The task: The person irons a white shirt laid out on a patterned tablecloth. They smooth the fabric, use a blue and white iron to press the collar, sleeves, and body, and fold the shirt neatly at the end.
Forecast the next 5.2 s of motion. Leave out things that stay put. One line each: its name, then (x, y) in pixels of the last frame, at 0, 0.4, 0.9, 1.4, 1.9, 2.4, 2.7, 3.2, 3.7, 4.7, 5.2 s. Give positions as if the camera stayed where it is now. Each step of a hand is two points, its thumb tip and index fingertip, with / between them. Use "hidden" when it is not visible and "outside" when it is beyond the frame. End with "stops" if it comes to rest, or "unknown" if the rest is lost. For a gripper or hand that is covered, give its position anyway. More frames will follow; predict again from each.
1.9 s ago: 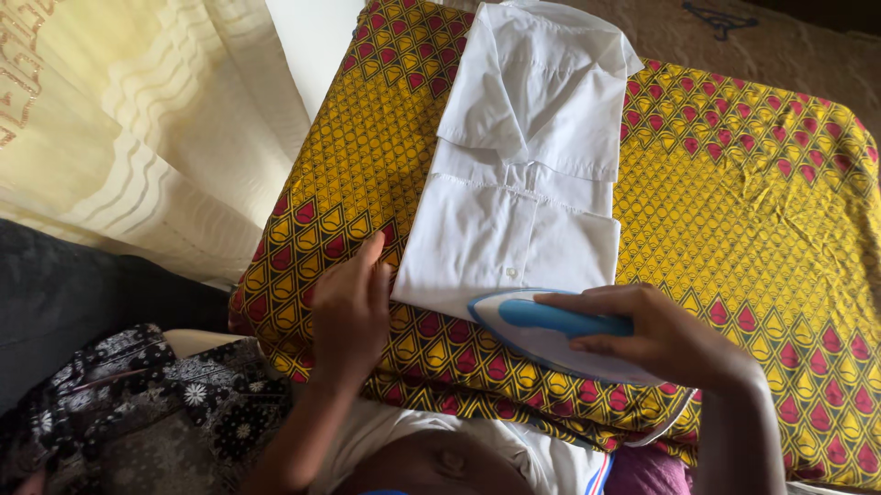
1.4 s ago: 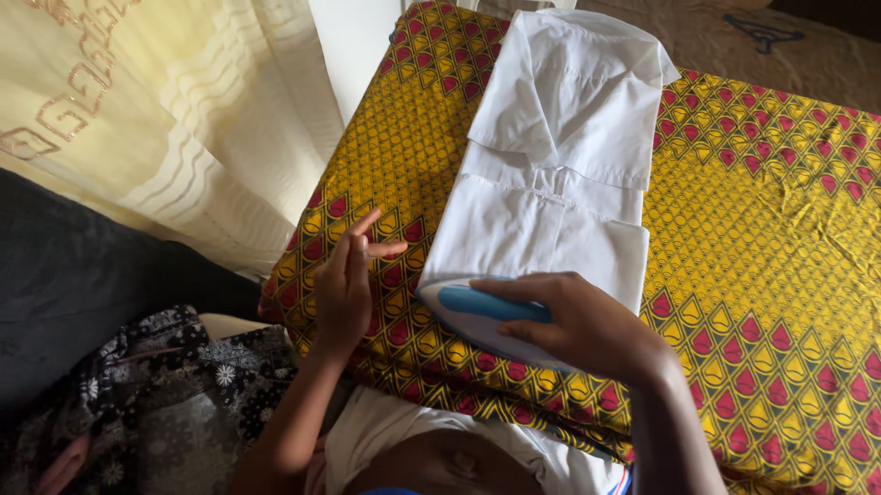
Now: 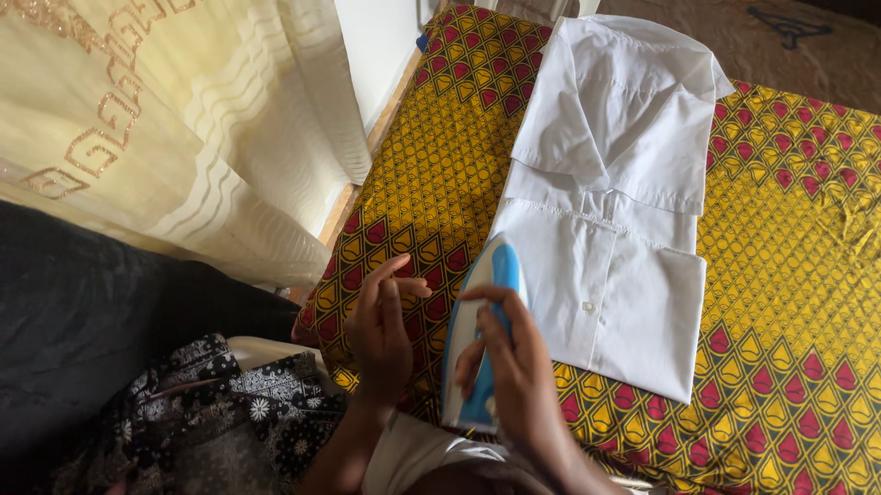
blue and white iron: (482, 337) (503, 260) (487, 388) (660, 390) (678, 331) (712, 403) (714, 393) (674, 354) (748, 375) (659, 294) (582, 258)
left hand: (387, 279)/(404, 255) (387, 280)/(399, 259) (368, 268)/(376, 248) (574, 291)/(578, 243) (605, 315)/(612, 262) (606, 318)/(610, 262) (602, 317)/(608, 260) (601, 316)/(606, 262) (603, 314)/(607, 260) (602, 422)/(605, 373) (598, 411)/(606, 375)
right hand: (487, 310)/(467, 297) (511, 214)/(495, 205) (479, 365)/(448, 350) (676, 370)/(643, 353) (688, 300)/(663, 297) (729, 378)/(703, 377) (737, 367)/(709, 365) (715, 322)/(694, 303) (807, 358)/(811, 340) (644, 290)/(646, 243) (554, 269)/(556, 234)

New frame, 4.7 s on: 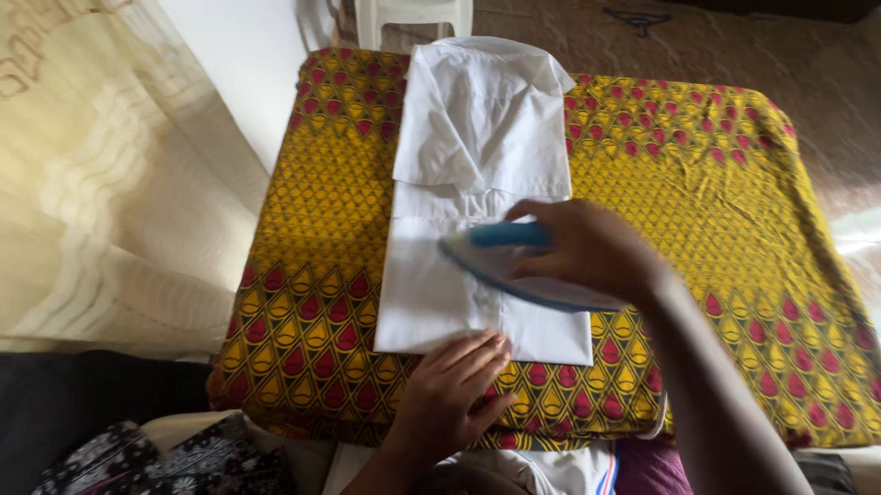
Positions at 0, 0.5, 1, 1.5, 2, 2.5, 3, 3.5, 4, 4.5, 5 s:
blue and white iron: (530, 268) (466, 253) (461, 266) (460, 247) (519, 268) (591, 278) (664, 294) (468, 333) (528, 358) (598, 380) (571, 357)
left hand: (512, 396)/(504, 350) (506, 387)/(504, 352) (506, 387)/(502, 353) (506, 391)/(504, 361) (515, 390)/(511, 359) (509, 386)/(506, 357) (484, 364)/(478, 355) (365, 320)/(344, 296) (388, 332)/(353, 286) (385, 331)/(354, 289) (333, 318)/(331, 292)
right hand: (515, 268)/(512, 227) (444, 268)/(439, 236) (446, 284)/(437, 249) (439, 267)/(438, 229) (496, 280)/(492, 240) (562, 281)/(565, 238) (626, 289)/(644, 248) (438, 362)/(436, 316) (496, 371)/(490, 318) (563, 391)/(565, 334) (562, 344)/(567, 278)

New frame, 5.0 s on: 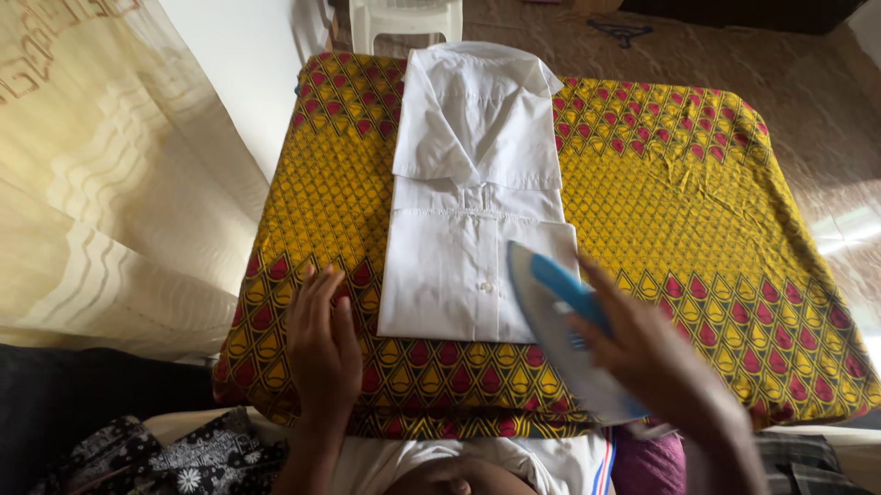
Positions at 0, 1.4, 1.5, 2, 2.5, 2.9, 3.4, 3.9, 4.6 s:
blue and white iron: (571, 333) (407, 261) (409, 285) (462, 380) (570, 327) (575, 301) (595, 319) (595, 331) (569, 273)
left hand: (343, 299)/(340, 275) (319, 309)/(327, 285) (307, 306)/(314, 281) (299, 307)/(300, 282) (480, 345)/(499, 307) (496, 352)/(505, 308) (491, 350)/(499, 310) stops
right hand: (563, 319)/(566, 260) (390, 214)/(384, 196) (382, 239)/(377, 222) (452, 352)/(431, 349) (555, 284)/(539, 283) (560, 257)/(543, 256) (584, 272)/(566, 272) (582, 284)/(569, 283) (564, 223)/(554, 222)

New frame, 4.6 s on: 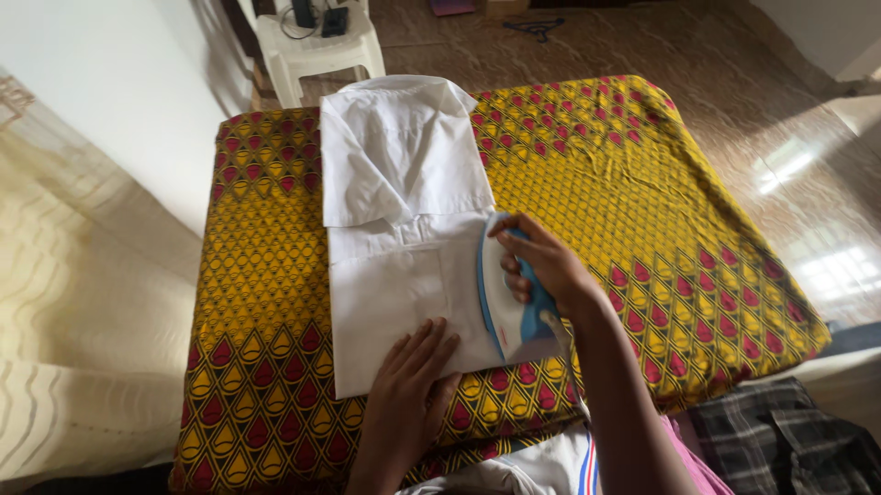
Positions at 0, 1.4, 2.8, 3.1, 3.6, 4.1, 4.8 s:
blue and white iron: (515, 286) (665, 304) stops
white shirt: (413, 231) (413, 231) (413, 231) (413, 231) (431, 294) (428, 290) (424, 272)
left hand: (456, 375)/(454, 334) (366, 389)/(374, 355) (347, 375)/(368, 335) (343, 423)/(368, 380) (343, 467)/(369, 406) (326, 397)/(355, 346) (343, 338)/(357, 327)
right hand: (500, 238)/(492, 238) (662, 263)/(688, 232) (560, 352)/(555, 342) (590, 387)/(585, 379) (574, 433)/(569, 389) (554, 362)/(536, 343) (531, 285)/(506, 276)

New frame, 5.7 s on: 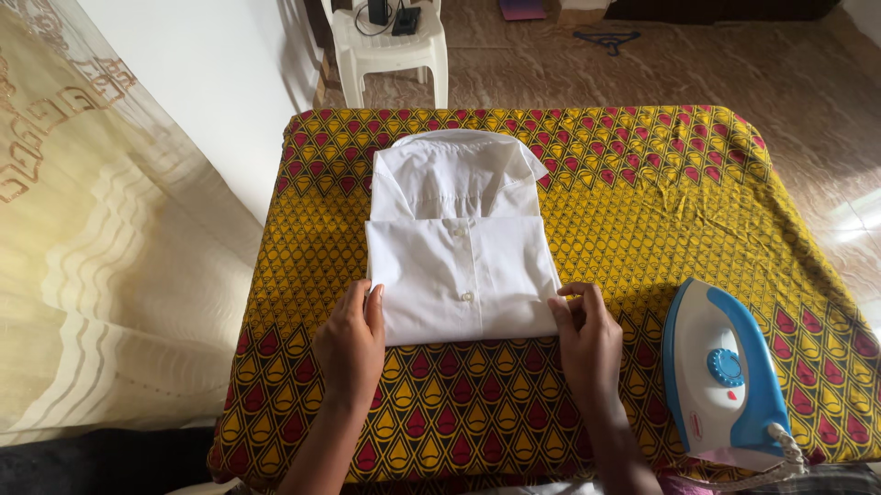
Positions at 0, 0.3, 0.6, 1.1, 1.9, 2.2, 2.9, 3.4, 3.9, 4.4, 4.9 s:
blue and white iron: (721, 374) (721, 374) (721, 374) (721, 374) (721, 374) (721, 374) (710, 366) (535, 337) (538, 299) (597, 415) (508, 319)
left hand: (377, 287)/(370, 291) (387, 283)/(372, 286) (383, 268)/(370, 271) (378, 265)/(368, 267) (377, 330)/(354, 309) (388, 339)/(361, 319) (484, 325)/(472, 275) (466, 313)/(457, 270) (481, 322)/(460, 268) (471, 314)/(454, 265) (451, 302)/(447, 262)
right hand: (553, 300)/(564, 295) (545, 285)/(568, 275) (540, 273)/(559, 254) (546, 275)/(551, 263) (554, 322)/(553, 314) (547, 327)/(552, 313) (713, 352)/(755, 317) (548, 329)/(547, 270) (542, 281)/(548, 230) (590, 400)/(586, 326) (512, 305)/(508, 248)

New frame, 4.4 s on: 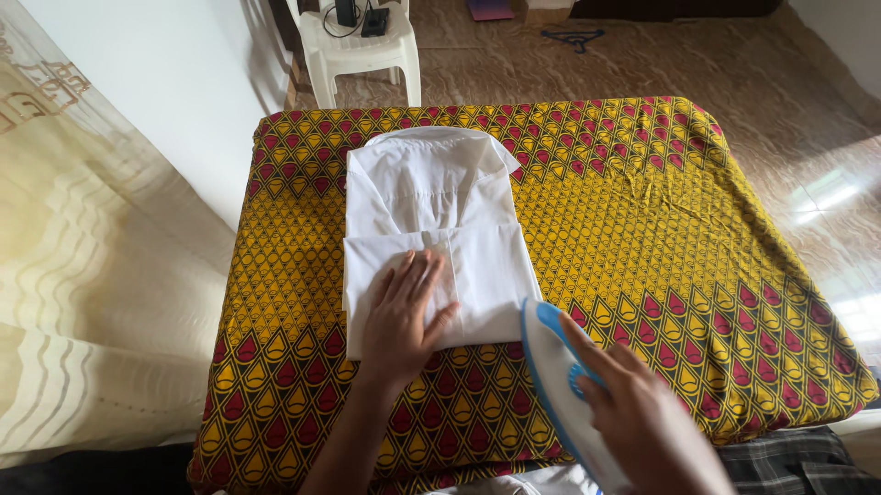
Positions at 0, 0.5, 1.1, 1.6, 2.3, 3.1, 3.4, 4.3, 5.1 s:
blue and white iron: (578, 392) (489, 305) (491, 310) (550, 436) (402, 325) (376, 325) (364, 286) (358, 309) (456, 430)
left hand: (453, 302)/(435, 255) (434, 291)/(428, 252) (440, 295)/(430, 255) (392, 288)/(396, 260) (342, 337)/(339, 309) (305, 354)/(301, 313) (306, 359)/(297, 315) (295, 367)/(271, 327) (306, 346)/(301, 323)
right hand: (571, 377)/(564, 307) (492, 290)/(487, 234) (494, 295)/(485, 237) (536, 433)/(501, 364) (393, 302)/(400, 251) (364, 309)/(356, 260) (347, 256)/(337, 217) (336, 286)/(329, 242) (451, 426)/(418, 364)

